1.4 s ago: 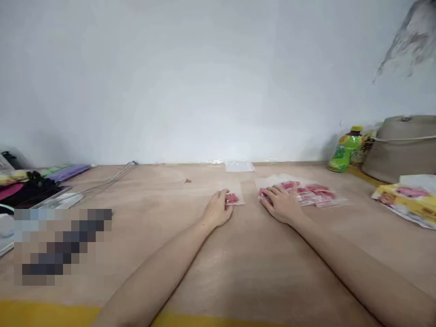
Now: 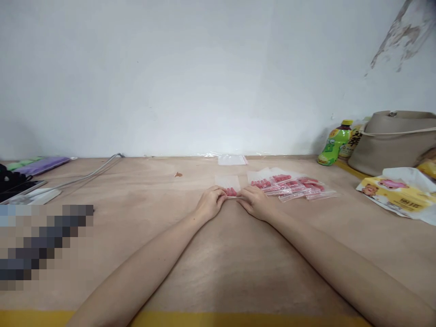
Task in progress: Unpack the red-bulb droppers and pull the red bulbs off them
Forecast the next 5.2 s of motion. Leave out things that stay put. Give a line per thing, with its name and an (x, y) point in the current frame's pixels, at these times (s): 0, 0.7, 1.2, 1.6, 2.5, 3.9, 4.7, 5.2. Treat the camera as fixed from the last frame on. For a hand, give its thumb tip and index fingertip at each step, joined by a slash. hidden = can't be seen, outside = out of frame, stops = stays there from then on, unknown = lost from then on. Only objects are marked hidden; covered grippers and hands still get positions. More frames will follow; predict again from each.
clear zip bag: (228, 186) (228, 187) (228, 187) (227, 186) (228, 195) (226, 202) (226, 199) (223, 198)
left hand: (227, 195)/(228, 199) (229, 196)/(230, 199) (230, 197)/(231, 200) (229, 198)/(231, 199) (221, 188)/(222, 187) (226, 207)/(224, 194) (224, 203)/(221, 195) (220, 202)/(218, 194)
right hand: (239, 199)/(237, 199) (243, 199)/(241, 202) (240, 199)/(237, 201) (235, 198)/(234, 201) (241, 199)/(245, 206) (234, 206)/(235, 201) (234, 200)/(233, 195) (241, 188)/(242, 187)

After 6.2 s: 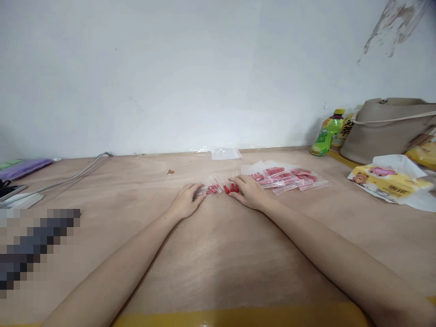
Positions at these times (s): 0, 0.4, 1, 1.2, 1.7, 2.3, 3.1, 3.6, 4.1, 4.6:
clear zip bag: (206, 190) (207, 189) (205, 195) (204, 195) (205, 196) (204, 198) (193, 192) (162, 184) (158, 191) (158, 191)
bunch of red-bulb droppers: hidden hidden hidden hidden (217, 198) (219, 200) (233, 168) (232, 175) (231, 183) (222, 183)
left hand: (206, 194)/(205, 186) (207, 195)/(205, 185) (204, 199)/(208, 190) (204, 199)/(207, 190) (203, 202)/(206, 189) (203, 205)/(207, 189) (194, 196)/(196, 191) (171, 187)/(164, 179) (213, 190)/(208, 175) (224, 190)/(226, 181)
right hand: (231, 193)/(228, 181) (232, 190)/(230, 185) (216, 206)/(214, 196) (214, 206)/(215, 201) (216, 204)/(214, 199) (218, 204)/(215, 196) (234, 171)/(230, 165) (229, 186)/(217, 182) (230, 187)/(225, 176) (232, 191)/(233, 183)

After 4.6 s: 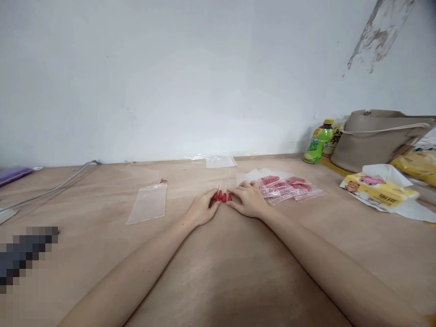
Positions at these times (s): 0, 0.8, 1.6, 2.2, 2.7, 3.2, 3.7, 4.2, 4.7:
clear zip bag: (248, 180) (248, 186) (249, 177) (242, 195) (242, 203) (237, 212) (228, 214) (232, 219) (234, 230)
left hand: (219, 201)/(222, 191) (212, 201)/(218, 193) (215, 197)/(217, 196) (200, 185)/(200, 180) (208, 192)/(206, 193) (223, 228)/(222, 224) (219, 215)/(215, 202) (225, 219)/(213, 205) (226, 226)/(219, 206)
right hand: (227, 202)/(228, 193) (245, 185)/(248, 182) (256, 172)/(256, 173) (253, 190)/(256, 194) (250, 207)/(256, 208) (238, 218)/(237, 222) (231, 222)/(226, 208) (227, 222)/(233, 215) (220, 220)/(217, 220)

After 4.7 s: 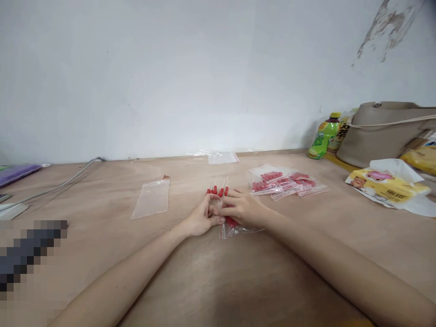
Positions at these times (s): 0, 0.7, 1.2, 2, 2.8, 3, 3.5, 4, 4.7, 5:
clear zip bag: (236, 224) (235, 223) (237, 225) (237, 226) (236, 214) (236, 214) (238, 216) (236, 214) stops
bunch of red-bulb droppers: hidden hidden hidden hidden hidden hidden hidden (220, 207) (184, 174) (203, 187)
left hand: (227, 221)/(220, 201) (226, 218)/(223, 198) (227, 220)/(223, 199) (224, 219)/(224, 202) (216, 214)/(224, 207) (221, 213)/(227, 211) (231, 220)/(227, 211) (223, 211)/(224, 205) (186, 176)/(185, 172) (199, 192)/(208, 192)
right hand: (222, 215)/(219, 215) (225, 211)/(226, 214) (225, 214)/(217, 217) (225, 216)/(220, 216) (237, 223)/(235, 205) (241, 226)/(238, 204) (241, 217)/(237, 206) (241, 219)/(236, 205) (242, 220)/(238, 205) (246, 220)/(240, 205)

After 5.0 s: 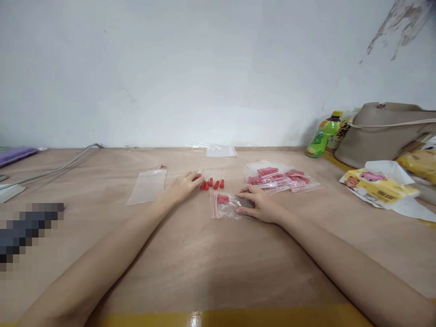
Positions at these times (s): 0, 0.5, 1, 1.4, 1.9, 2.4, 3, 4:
bunch of red-bulb droppers: (225, 199) (225, 199) (225, 199) (225, 199) (225, 199) (221, 203) (210, 204) (190, 182)
left hand: (195, 183)/(204, 183) (200, 189)/(201, 177) (208, 184)/(205, 177) (194, 177)/(194, 176) (197, 181)/(193, 180) (218, 206)/(220, 201) (209, 209)/(215, 203) (191, 186)/(194, 182)

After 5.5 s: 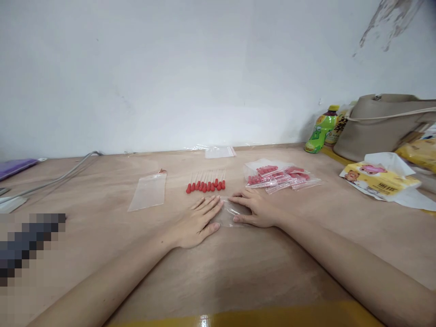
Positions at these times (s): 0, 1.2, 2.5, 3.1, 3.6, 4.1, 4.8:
clear zip bag: (228, 213) (151, 190) (140, 192) stops
clear zip bag: (266, 171) (265, 169) (218, 220) (215, 227) (213, 230) stops
left hand: (220, 227)/(227, 203) (150, 176)/(155, 165) (212, 208)/(211, 197) (223, 215)/(232, 207) (226, 213)/(229, 214) (226, 213)/(231, 214) (228, 214)/(227, 217)
right hand: (235, 221)/(227, 200) (260, 178)/(264, 170) (228, 205)/(229, 199) (229, 218)/(232, 202) (231, 217)/(233, 201) (229, 221)/(231, 203) (226, 216)/(230, 203)

